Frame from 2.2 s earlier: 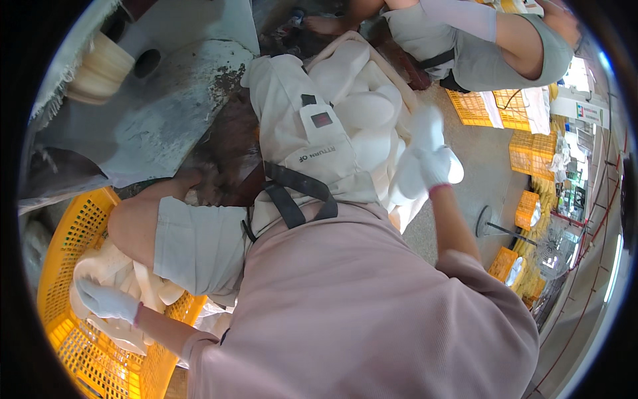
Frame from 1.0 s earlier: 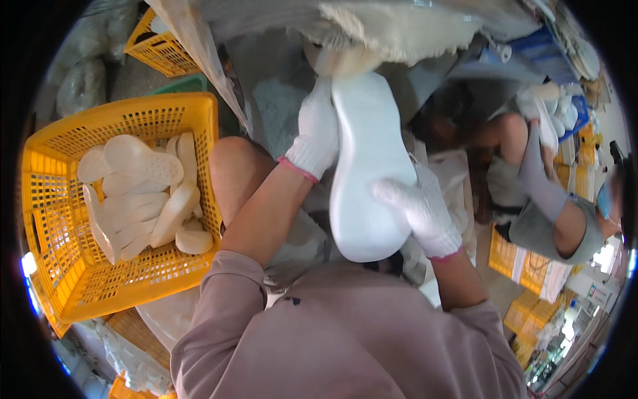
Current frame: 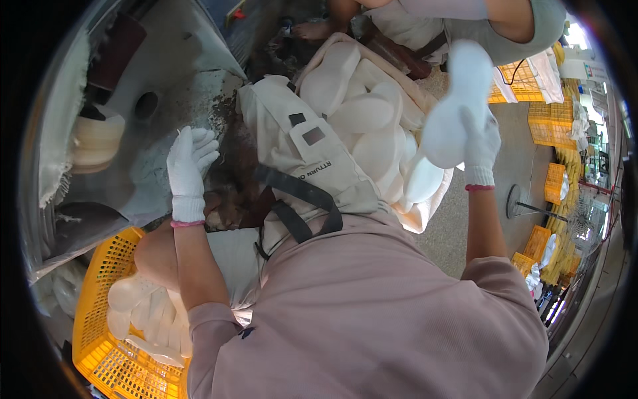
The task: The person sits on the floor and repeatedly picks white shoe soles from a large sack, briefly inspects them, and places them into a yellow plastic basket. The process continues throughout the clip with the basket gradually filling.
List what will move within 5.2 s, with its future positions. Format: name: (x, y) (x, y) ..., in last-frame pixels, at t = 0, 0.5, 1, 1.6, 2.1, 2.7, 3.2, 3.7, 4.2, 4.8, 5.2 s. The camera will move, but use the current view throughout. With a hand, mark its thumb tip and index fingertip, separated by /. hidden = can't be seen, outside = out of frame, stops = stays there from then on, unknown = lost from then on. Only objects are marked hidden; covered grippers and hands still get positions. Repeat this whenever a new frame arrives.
white shoe sole: (457, 105) (427, 163) hidden hidden hidden hidden hidden hidden hidden hidden hidden
white shoe sole: (131, 291) (135, 288) (138, 285) (224, 239) (241, 75) (183, 135) (174, 57) (178, 145) (174, 156) (161, 140) (197, 167)
left hand: (184, 130)/(202, 133) (136, 304)/(135, 300) (150, 266)/(149, 268) (215, 250)/(198, 229) (183, 77)/(189, 65) (188, 118)/(180, 111) (156, 67)/(166, 62) (183, 134)/(182, 132) (142, 128)/(167, 100) (169, 120)/(165, 117) (147, 116)/(154, 100)
right hand: (455, 116)/(456, 112) (438, 113)/(444, 104) (321, 130)/(319, 124) (229, 167)/(221, 155) (266, 101)/(267, 76) (146, 72)/(165, 66) (186, 63)/(198, 20) (158, 63)/(177, 51) (210, 161)/(175, 157) (153, 151)/(155, 136) (175, 179)/(156, 156)

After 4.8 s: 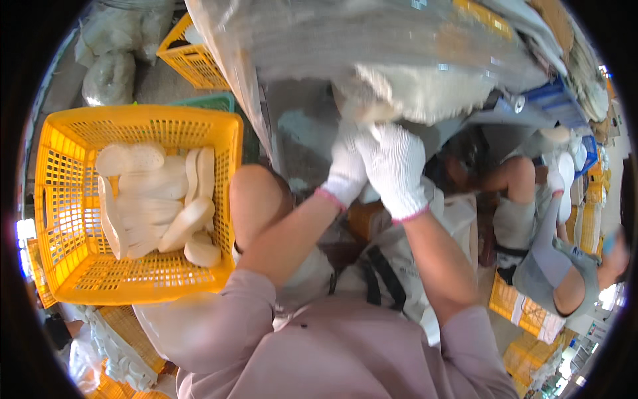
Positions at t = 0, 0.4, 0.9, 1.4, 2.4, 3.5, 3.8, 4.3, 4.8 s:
white shoe sole: (371, 150) (383, 203) (374, 176) (367, 144) (371, 142) (396, 206) (355, 174) (447, 301) hidden
left hand: (368, 134)/(363, 125) (363, 111)/(380, 111) (354, 119)/(375, 118) (350, 123)/(360, 117) (326, 99)/(365, 100) (337, 140)/(379, 139) (356, 110)/(371, 111) (381, 181)/(376, 181) (148, 199)/(153, 199)
right hand: (362, 148)/(371, 141) (362, 189)/(361, 154) (367, 225)/(383, 193) (350, 152)/(367, 138) (361, 169)/(367, 162) (419, 244)/(412, 228) (361, 177)/(370, 167) (440, 313)/(443, 318) (457, 251)/(460, 241)

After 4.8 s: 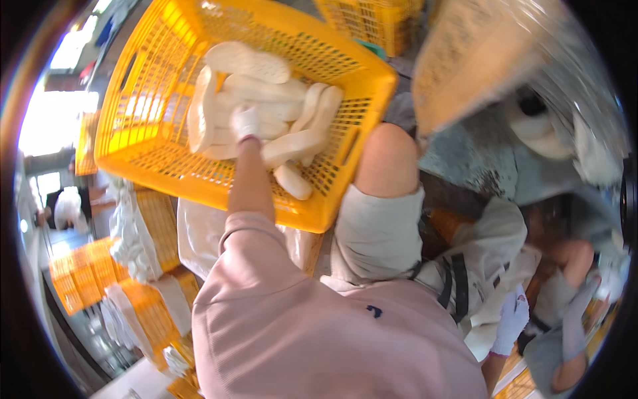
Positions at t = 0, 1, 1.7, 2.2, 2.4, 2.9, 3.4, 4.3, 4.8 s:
white shoe sole: hidden (342, 143) (543, 167) (540, 203) (554, 173) (528, 204) (506, 169) (498, 199) (508, 160)
left hand: (251, 107)/(255, 109) (359, 166)/(363, 151) (515, 129)/(516, 136) (544, 176)/(536, 165) (540, 152)/(534, 145) (534, 177)/(529, 166) (497, 115)/(513, 124) (484, 121)/(515, 157) (501, 127)/(517, 140)
right hand: (511, 295)/(516, 288) (476, 271)/(504, 244) (557, 200)/(561, 198) (549, 217)/(564, 200) (562, 195)/(577, 190) (544, 193)/(555, 174) (504, 189)/(512, 171) (482, 228)/(504, 204) (503, 175)/(518, 161)

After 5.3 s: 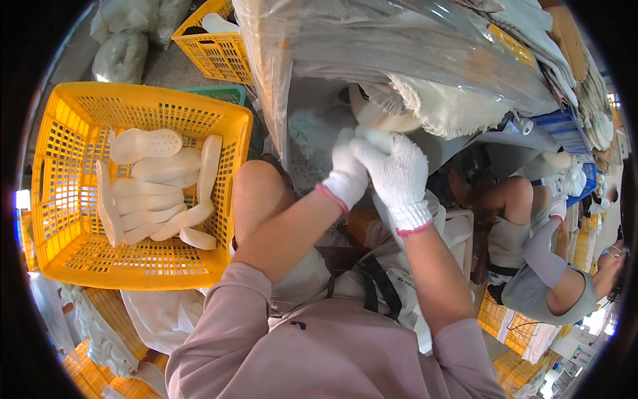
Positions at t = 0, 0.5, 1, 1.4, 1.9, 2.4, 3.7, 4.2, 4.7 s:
white shoe sole: (375, 145) (383, 200) (380, 210) (386, 207) (376, 207) (440, 305) hidden hidden hidden
white shoe sole: (108, 203) (108, 203) (108, 203) (108, 203) (108, 203) hidden (281, 228) (458, 207) (376, 159)
left hand: (369, 133)/(365, 129) (352, 130)/(377, 138) (349, 127)/(369, 129) (357, 134)/(365, 135) (354, 125)/(367, 135) (364, 204)/(371, 193) (269, 255)/(273, 233) (427, 165)/(435, 160) (358, 157)/(351, 141)
right hand: (356, 160)/(372, 146) (372, 222)/(386, 185) (362, 223)/(373, 176) (396, 235)/(401, 203) (389, 254)/(415, 226) (430, 308)/(436, 309) (410, 263)/(403, 241) (453, 258)/(475, 241) (440, 133)/(432, 141)

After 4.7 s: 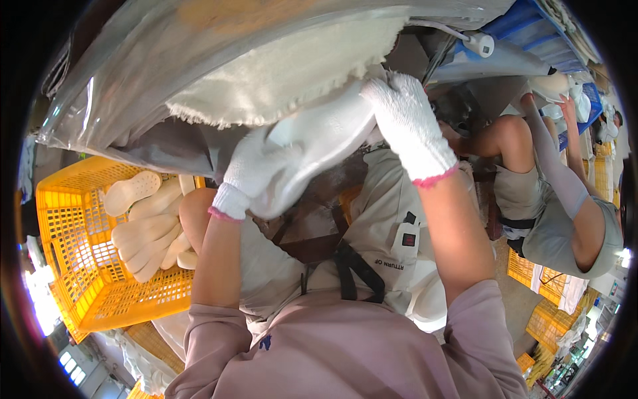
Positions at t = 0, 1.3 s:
white shoe sole: (309, 145) (360, 168)
left hand: (296, 147)/(291, 131) (361, 143)/(349, 133)
right hand: (369, 91)/(369, 103) (365, 102)/(377, 88)

